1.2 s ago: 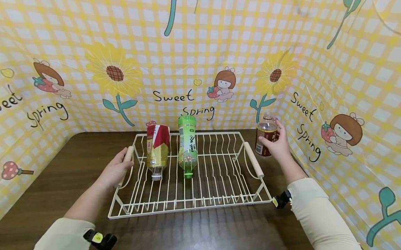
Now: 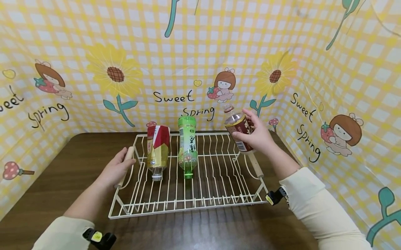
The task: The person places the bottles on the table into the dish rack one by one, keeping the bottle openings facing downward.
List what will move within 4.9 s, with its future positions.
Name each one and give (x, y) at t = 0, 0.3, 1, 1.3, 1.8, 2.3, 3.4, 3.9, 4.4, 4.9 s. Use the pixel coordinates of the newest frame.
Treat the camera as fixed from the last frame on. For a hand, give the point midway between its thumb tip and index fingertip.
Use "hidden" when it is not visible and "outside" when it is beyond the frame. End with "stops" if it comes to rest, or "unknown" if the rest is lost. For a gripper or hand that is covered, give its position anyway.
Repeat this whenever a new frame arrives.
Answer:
plastic bottle with dark red-brown label: (239, 130) (229, 135) (209, 151) (204, 158) (200, 161) (199, 163) (191, 138) (188, 131) (190, 132) (191, 134)
left hand: (125, 152) (127, 142) (169, 138) (179, 143) (185, 154) (186, 159) (172, 140) (170, 135) (178, 140) (180, 143)
right hand: (231, 120) (219, 126) (198, 145) (192, 154) (187, 160) (186, 163) (199, 135) (198, 138) (195, 134) (193, 133)

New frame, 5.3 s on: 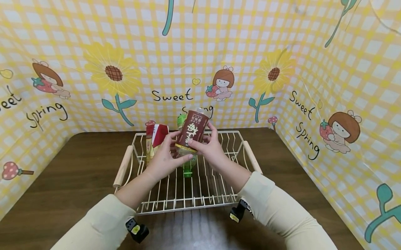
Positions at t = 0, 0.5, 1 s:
plastic bottle with dark red-brown label: (191, 133) (205, 133) (215, 139)
left hand: (180, 143) (152, 136) (126, 151)
right hand: (192, 130) (205, 129) (213, 133)

